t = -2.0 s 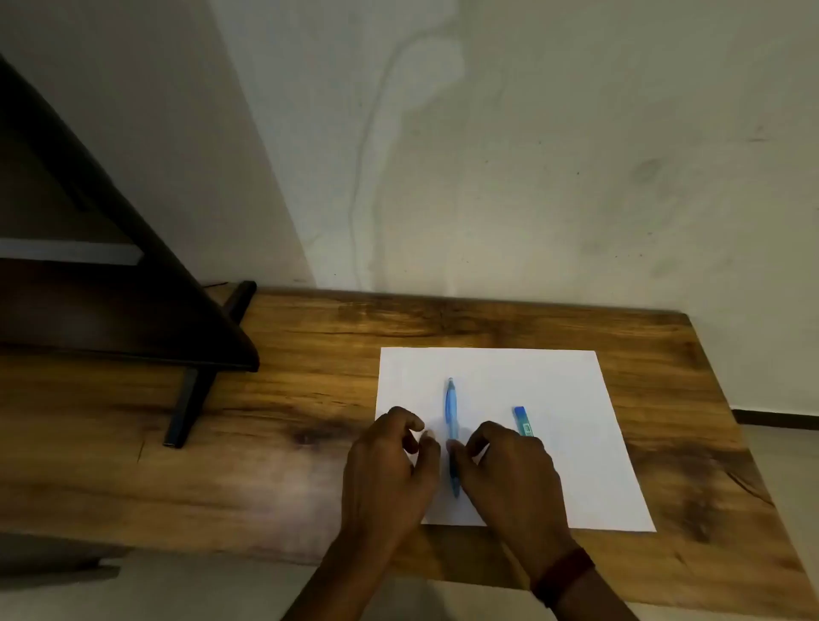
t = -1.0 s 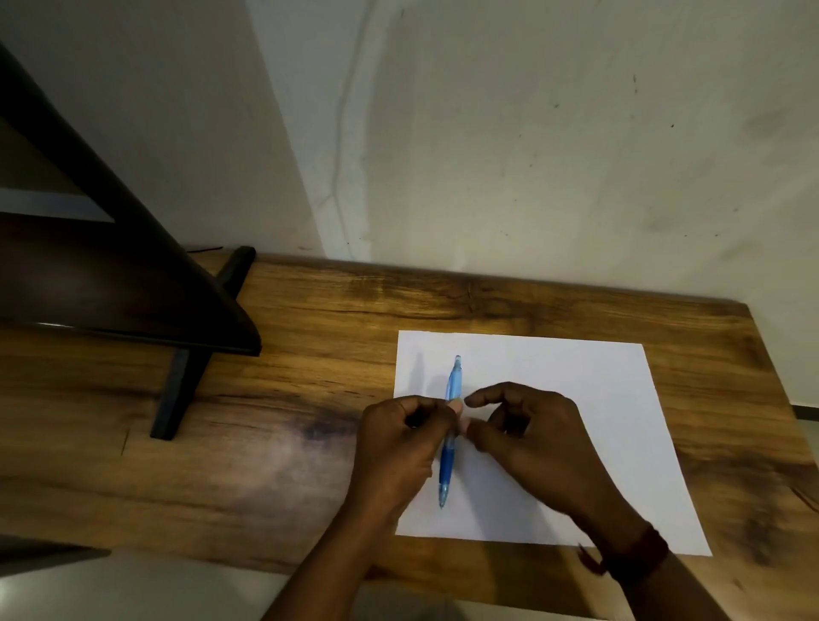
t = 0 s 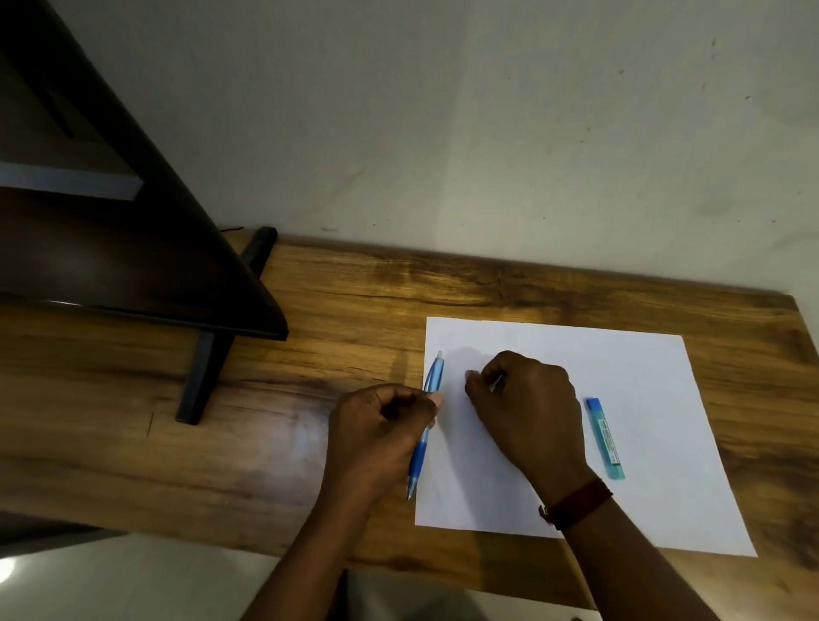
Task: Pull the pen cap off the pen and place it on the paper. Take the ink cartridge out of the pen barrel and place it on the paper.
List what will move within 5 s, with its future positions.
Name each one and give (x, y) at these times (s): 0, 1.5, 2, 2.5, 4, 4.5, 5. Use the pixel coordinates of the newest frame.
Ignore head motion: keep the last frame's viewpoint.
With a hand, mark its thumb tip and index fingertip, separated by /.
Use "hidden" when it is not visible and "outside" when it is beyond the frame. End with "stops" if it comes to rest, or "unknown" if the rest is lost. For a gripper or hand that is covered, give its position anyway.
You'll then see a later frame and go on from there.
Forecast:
blue mechanical pencil: (425, 428) (463, 410) (561, 441) (584, 439) stops
tiny grey eraser plug: (440, 355) (476, 432) stops
teal lead refill case: (607, 443) (607, 443) (607, 443) (607, 443) (564, 400) (549, 401) (581, 417)
dark blue refill case lid: (594, 405) (594, 405) (594, 405) (594, 405) (563, 392) (624, 354) (620, 399)
left hand: (438, 390)/(430, 399) (452, 373)/(452, 383) (533, 398)/(528, 403) (469, 365)/(477, 390) (573, 408)/(558, 393) (555, 408)/(545, 391) (589, 394)/(584, 384)
right hand: (469, 366)/(482, 376) (482, 394)/(499, 416) (506, 440)/(533, 462) (502, 430)/(536, 455) (576, 386)/(563, 385) (633, 356)/(621, 361) (623, 405)/(624, 398)

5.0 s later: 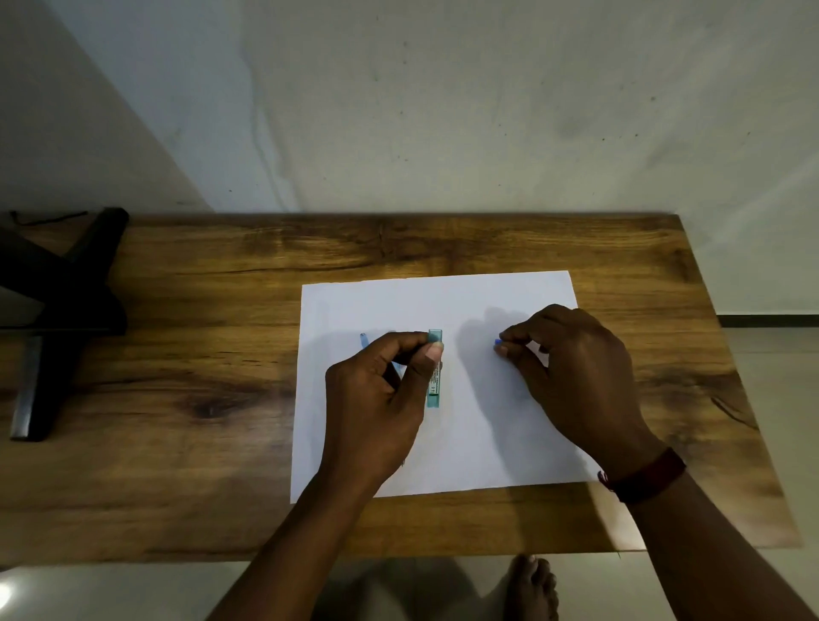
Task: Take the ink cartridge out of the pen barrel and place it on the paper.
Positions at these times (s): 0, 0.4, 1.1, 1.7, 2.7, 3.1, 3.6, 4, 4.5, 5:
teal lead refill case: (434, 370) (405, 340) (398, 337) (357, 327) (316, 306) (324, 309) (392, 330) (401, 340) (405, 340) (396, 337)
dark blue refill case lid: (499, 343) (496, 358) hidden hidden hidden hidden (500, 355) (499, 346) (441, 321) (437, 330)
left hand: (439, 344)/(440, 334) (405, 350)/(409, 334) (408, 343)/(387, 304) (347, 313)/(322, 285) (314, 314)/(296, 314) (327, 317)/(308, 318) (389, 342)/(357, 318) (400, 346)/(382, 328) (398, 346)/(389, 334) (388, 341)/(380, 327)
right hand: (503, 349)/(505, 341) (489, 334)/(489, 323) (424, 354)/(401, 340) (421, 371)/(411, 354) (417, 355)/(440, 320) (413, 355)/(438, 321) (505, 353)/(507, 346) (509, 346)/(507, 342) (454, 319)/(437, 315) (445, 324)/(432, 322)

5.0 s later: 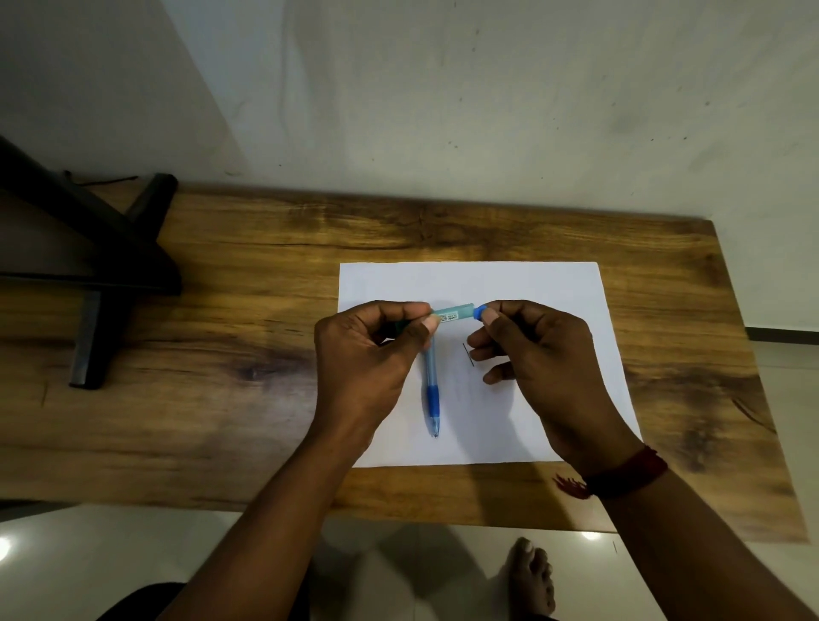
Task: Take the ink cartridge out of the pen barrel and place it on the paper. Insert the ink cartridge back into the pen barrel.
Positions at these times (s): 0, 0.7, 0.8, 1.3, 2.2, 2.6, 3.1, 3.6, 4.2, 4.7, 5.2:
blue mechanical pencil: (431, 378) (431, 378) (431, 378) (431, 378) (431, 378) (431, 370) (431, 371) (427, 361) (436, 362) stops
teal lead refill case: (442, 316) (455, 317) (451, 315) (452, 330) (534, 382) hidden hidden hidden (533, 368) stops
dark blue refill case lid: (480, 312) (493, 305) (488, 307) (484, 324) (523, 332) hidden hidden hidden (519, 333) stops
thin black pencil lead: (468, 355) (468, 355) (468, 355) (468, 355) (468, 355) (468, 355) (465, 351) (470, 356) (503, 320) (501, 314) (494, 320)
left hand: (437, 319)/(429, 305) (445, 321)/(437, 308) (442, 321)/(434, 309) (448, 330)/(439, 321) (439, 360)/(422, 378) (442, 355)/(421, 367) (450, 364)/(426, 380) (437, 358)/(426, 374) (440, 374)/(428, 372) stops
right hand: (487, 308)/(477, 304) (502, 304)/(485, 302) (498, 308)/(483, 305) (495, 323)/(483, 318) (517, 340)/(531, 301) (485, 355)/(477, 323) (474, 369)/(465, 340) (474, 368)/(469, 344) (512, 311)/(522, 309) (511, 305)/(521, 305) (505, 309)/(514, 310)

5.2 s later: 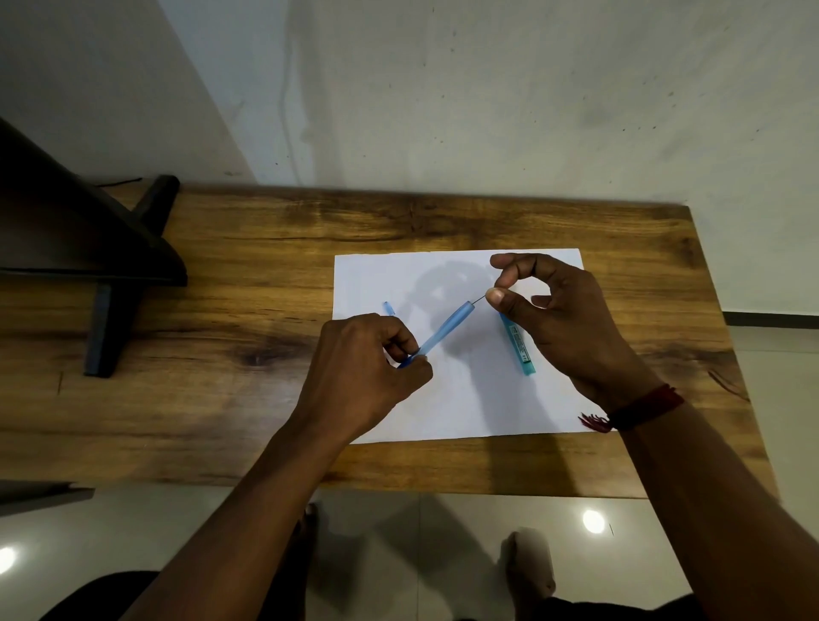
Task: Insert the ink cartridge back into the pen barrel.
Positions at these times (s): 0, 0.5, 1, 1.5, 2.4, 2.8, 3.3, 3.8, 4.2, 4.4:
blue mechanical pencil: (429, 344) (428, 346) (428, 346) (428, 345) (367, 316) (271, 299) (333, 322) (413, 332) (423, 334) (414, 334)
left hand: (429, 356)/(417, 354) (431, 359)/(419, 356) (430, 360)/(418, 357) (430, 358)/(418, 356) (386, 331)/(374, 330) (304, 314)/(298, 318) (354, 336)/(348, 330) (411, 348)/(406, 337) (422, 348)/(414, 336) (412, 349)/(406, 337)
right hand: (489, 289)/(498, 290) (492, 287)/(500, 288) (492, 290)/(500, 291) (490, 295)/(498, 294) (430, 287)/(429, 276) (370, 349)/(365, 337) (386, 325)/(389, 324) (472, 281)/(462, 277) (479, 289)/(469, 285) (468, 292)/(459, 290)

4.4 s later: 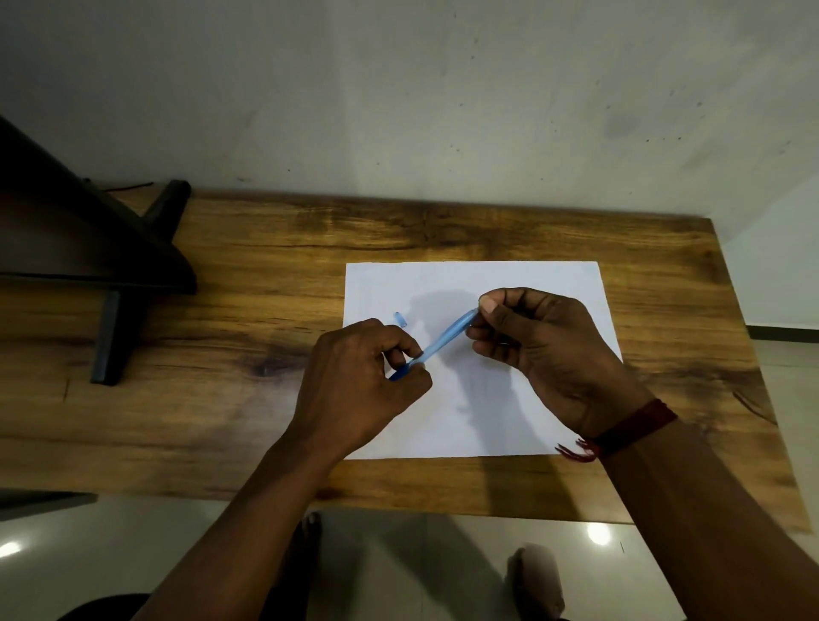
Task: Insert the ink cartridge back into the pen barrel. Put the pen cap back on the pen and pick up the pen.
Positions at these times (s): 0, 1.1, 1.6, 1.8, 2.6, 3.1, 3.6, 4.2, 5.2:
blue mechanical pencil: (430, 351) (344, 347) (367, 346) (385, 346) (443, 348) (459, 341) (449, 317) (566, 282) (574, 275)
small translucent blue pencil cap: (401, 319) hidden (413, 294) (429, 295) (489, 306) (508, 290) (496, 269) (623, 244) (641, 240)
tiny grey eraser plug: (469, 304) (375, 295) (404, 296) (420, 298) hidden hidden hidden hidden hidden
left hand: (426, 365)/(420, 352) (341, 365)/(339, 355) (367, 360)/(362, 348) (386, 358)/(381, 347) (439, 359)/(432, 346) (457, 359)/(451, 349) (441, 335)/(432, 322) (405, 320)/(379, 291) (413, 333)/(388, 302)
right hand: (485, 307)/(476, 304) (394, 313)/(405, 308) (420, 288)/(413, 277) (440, 289)/(434, 281) (500, 295)/(492, 295) (537, 265)/(504, 282) (485, 285)/(457, 283) (623, 239)/(576, 265) (635, 235)/(596, 265)

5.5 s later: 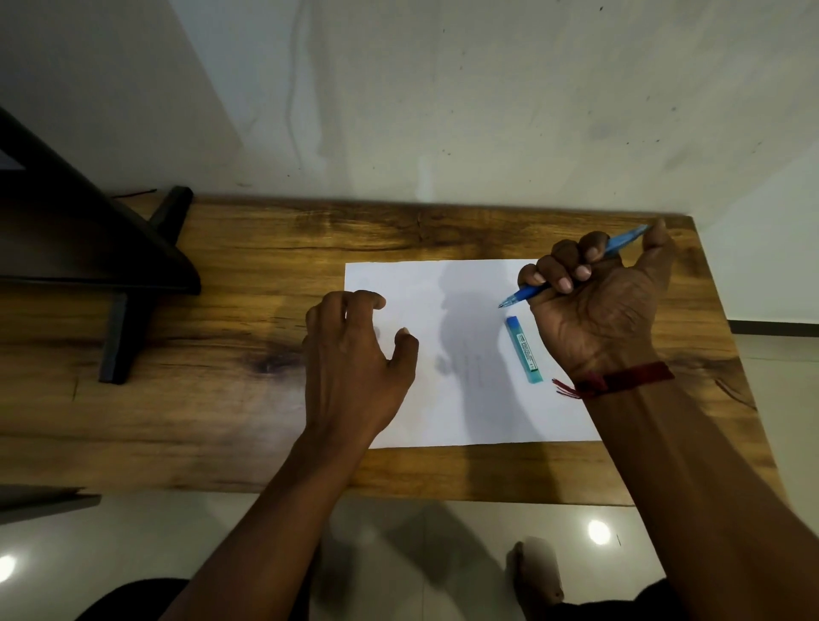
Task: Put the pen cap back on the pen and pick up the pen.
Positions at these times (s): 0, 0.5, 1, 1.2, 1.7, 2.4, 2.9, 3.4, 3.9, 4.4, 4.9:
blue mechanical pencil: (572, 266) (559, 272) (546, 278) (549, 276) (560, 280) (550, 282) (548, 284) (561, 286) (594, 308) (611, 343) (637, 366)
small translucent blue pencil cap: (642, 229) (623, 236) (605, 241) (611, 241) (624, 243) (611, 245) (609, 247) (625, 251) (673, 270) (698, 312) (737, 337)
left hand: (407, 333)/(382, 303) (405, 334)/(381, 308) (404, 336)/(384, 297) (410, 340)/(390, 296) (417, 341)/(399, 294) (414, 332)/(391, 289) (415, 332)/(393, 288) (422, 332)/(403, 287) (422, 352)/(405, 309) (424, 374)/(401, 324) (420, 397)/(398, 343)
right hand: (638, 223)/(590, 260) (617, 229)/(575, 267) (607, 230)/(566, 273) (614, 228)/(569, 273) (607, 238)/(580, 276) (599, 239)/(568, 279) (602, 241)/(569, 280) (619, 239)/(586, 282) (671, 261)/(620, 309) (700, 291)/(646, 347) (739, 318)/(668, 374)

